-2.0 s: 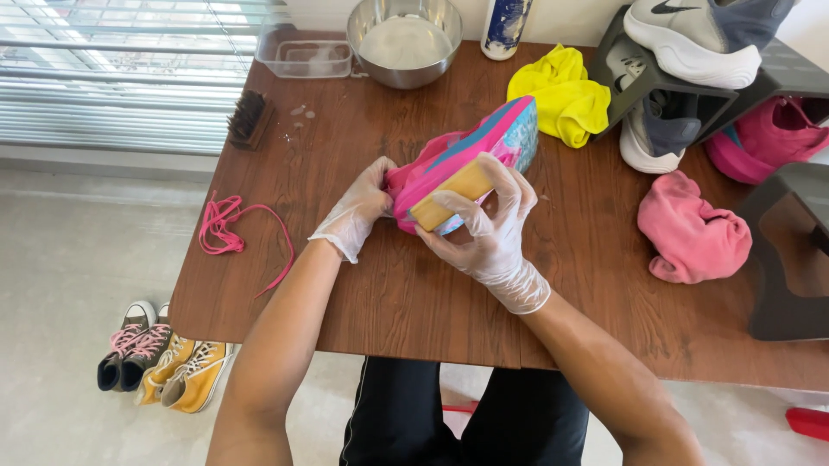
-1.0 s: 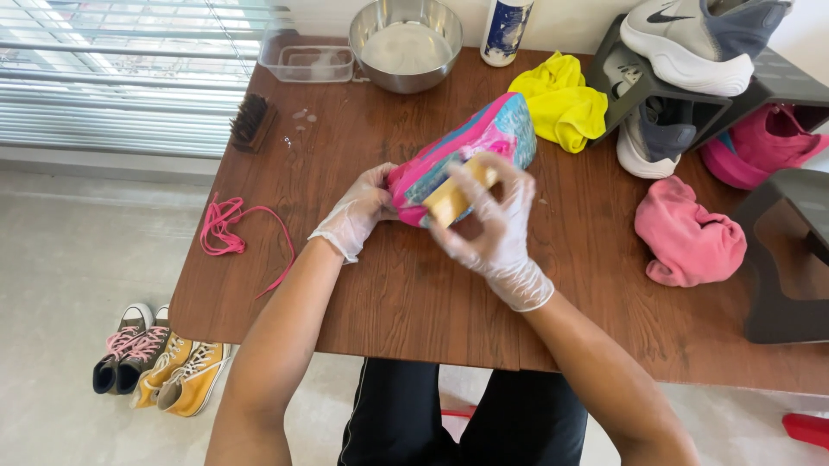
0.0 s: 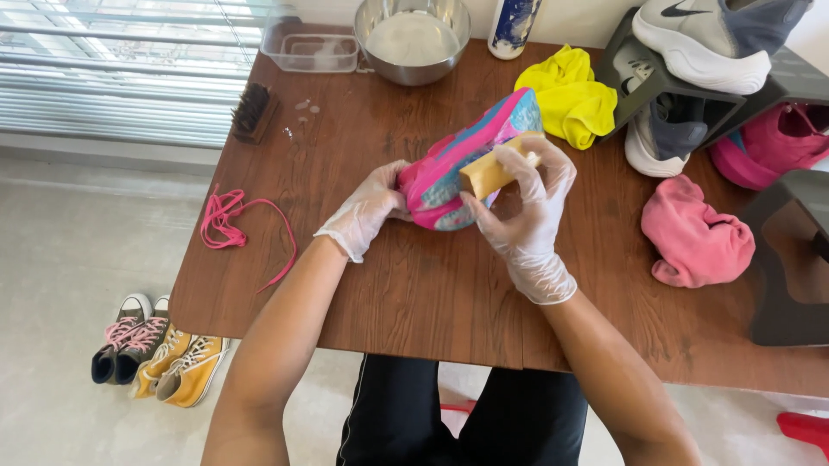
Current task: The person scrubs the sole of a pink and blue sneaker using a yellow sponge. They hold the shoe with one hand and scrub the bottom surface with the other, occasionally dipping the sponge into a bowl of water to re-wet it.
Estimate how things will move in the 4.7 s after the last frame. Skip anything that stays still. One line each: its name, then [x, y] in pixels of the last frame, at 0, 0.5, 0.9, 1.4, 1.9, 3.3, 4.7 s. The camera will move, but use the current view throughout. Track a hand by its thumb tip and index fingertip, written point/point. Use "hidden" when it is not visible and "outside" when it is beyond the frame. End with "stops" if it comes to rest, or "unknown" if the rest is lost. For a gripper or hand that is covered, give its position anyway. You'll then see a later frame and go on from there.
yellow sponge-like scrub brush: [499, 167] [467, 186] [468, 186] [463, 187] [477, 178] [448, 193] [511, 152]
right hand: [457, 191]/[499, 147] [433, 220]/[467, 181] [433, 216]/[468, 179] [430, 216]/[456, 183] [441, 209]/[472, 174] [420, 234]/[472, 167] [479, 181]/[545, 133]

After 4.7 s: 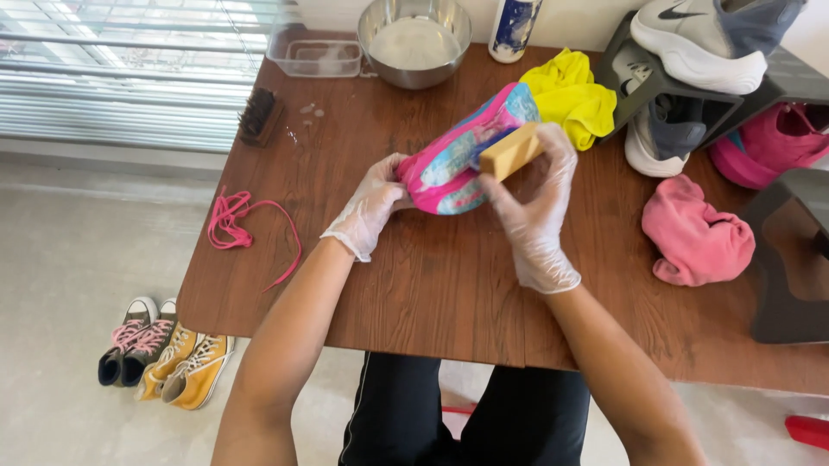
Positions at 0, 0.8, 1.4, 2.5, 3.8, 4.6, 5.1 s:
pink and blue sneaker: [466, 148] [476, 145] [479, 155] [478, 158] stops
yellow sponge-like scrub brush: [510, 151] [456, 184] [448, 194] [458, 197] [429, 222] [425, 225] [471, 189]
left hand: [414, 201]/[421, 173] [407, 212]/[418, 186] [406, 215]/[423, 189] stops
right hand: [479, 180]/[543, 133] [423, 226]/[472, 164] [418, 236]/[456, 176] [428, 232]/[456, 181] [409, 256]/[418, 210] [404, 270]/[418, 214] [431, 227]/[476, 171]

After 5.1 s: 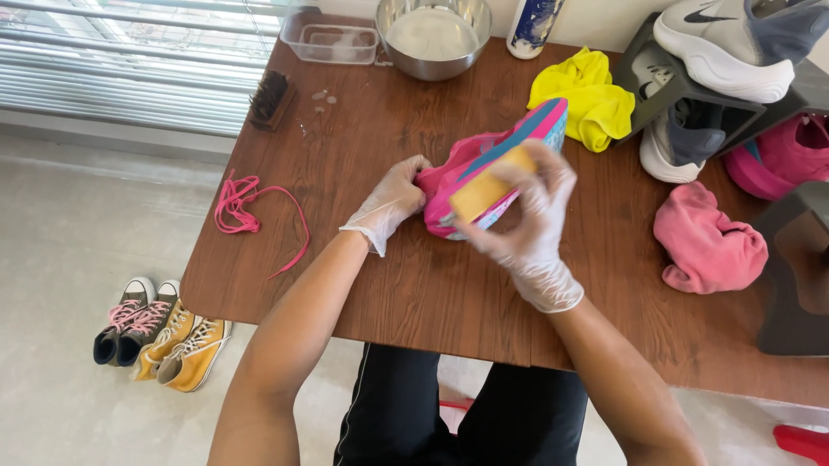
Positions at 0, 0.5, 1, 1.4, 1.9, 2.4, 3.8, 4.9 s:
yellow sponge-like scrub brush: [491, 184] [514, 170] [433, 230] [473, 199] [462, 201] [496, 177] [464, 199] [522, 156]
left hand: [417, 208]/[436, 188] [418, 209]/[435, 187] [414, 210]/[435, 186] [417, 209]/[435, 186] [415, 203]/[427, 180] [410, 199]/[425, 174] [411, 205]/[428, 182] [409, 205]/[425, 182]
right hand: [447, 221]/[497, 166] [472, 200]/[528, 156] [407, 266]/[423, 224] [435, 233]/[472, 186] [441, 237]/[454, 199] [453, 212]/[508, 161] [424, 234]/[463, 197] [493, 189]/[542, 153]

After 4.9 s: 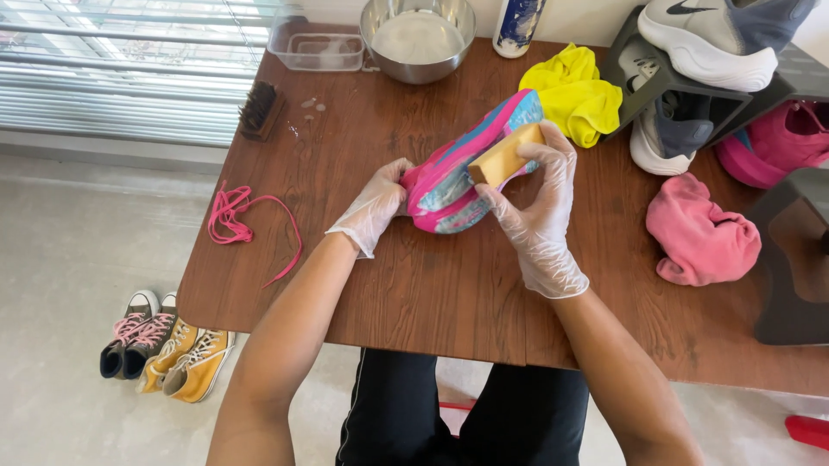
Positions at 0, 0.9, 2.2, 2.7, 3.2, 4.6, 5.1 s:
yellow sponge-like scrub brush: [505, 155] [509, 153] [495, 166] [525, 150] [494, 167] [511, 154] [507, 158]
right hand: [477, 189]/[525, 152] [479, 187]/[537, 152] [454, 207]/[521, 173] [484, 180]/[552, 158] [453, 200]/[517, 173] [476, 185]/[533, 172] [470, 191]/[528, 179]

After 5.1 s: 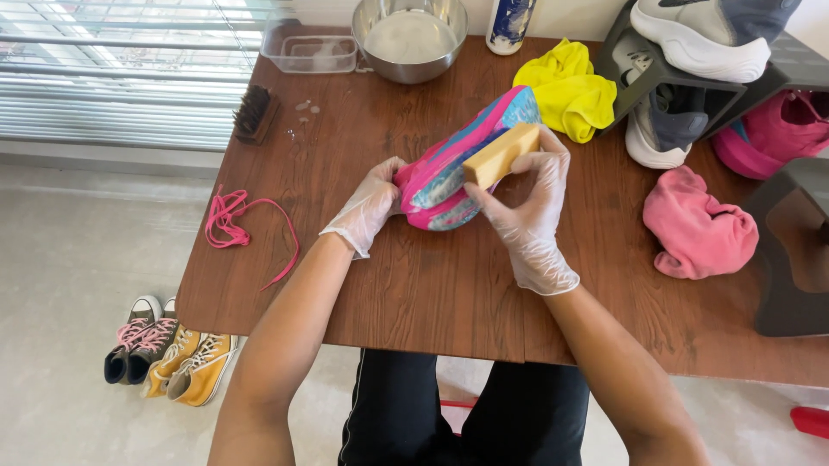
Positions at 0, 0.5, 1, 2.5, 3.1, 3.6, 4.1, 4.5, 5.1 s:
yellow sponge-like scrub brush: [500, 155] [484, 166] [445, 193] [494, 158] [464, 178] [439, 197] [408, 231] [471, 176] [520, 143]
right hand: [464, 190]/[521, 176] [446, 201]/[507, 179] [416, 233]/[461, 209] [458, 189]/[518, 179] [429, 214]/[478, 195] [412, 236]/[455, 211] [390, 272]/[424, 244] [438, 215]/[486, 194] [490, 168]/[538, 169]

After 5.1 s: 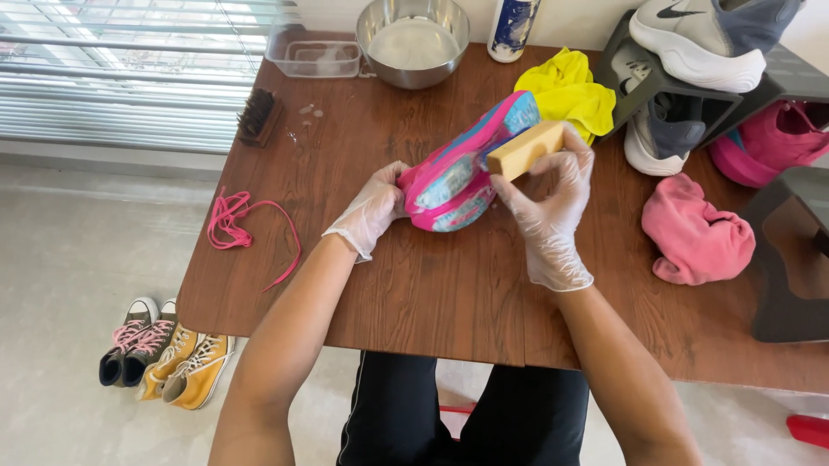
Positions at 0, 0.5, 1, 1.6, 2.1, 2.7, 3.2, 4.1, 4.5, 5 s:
yellow sponge-like scrub brush: [523, 150] [509, 158] [497, 162] [496, 163] [474, 177] [455, 191] [466, 182] [492, 165] [473, 180] [498, 162]
right hand: [493, 175]/[540, 177] [477, 187]/[520, 184] [466, 200]/[511, 187] [466, 200]/[511, 189] [443, 219]/[484, 204] [432, 235]/[469, 213] [440, 230]/[481, 208] [463, 207]/[509, 187] [446, 226]/[493, 205] [467, 194]/[514, 185]

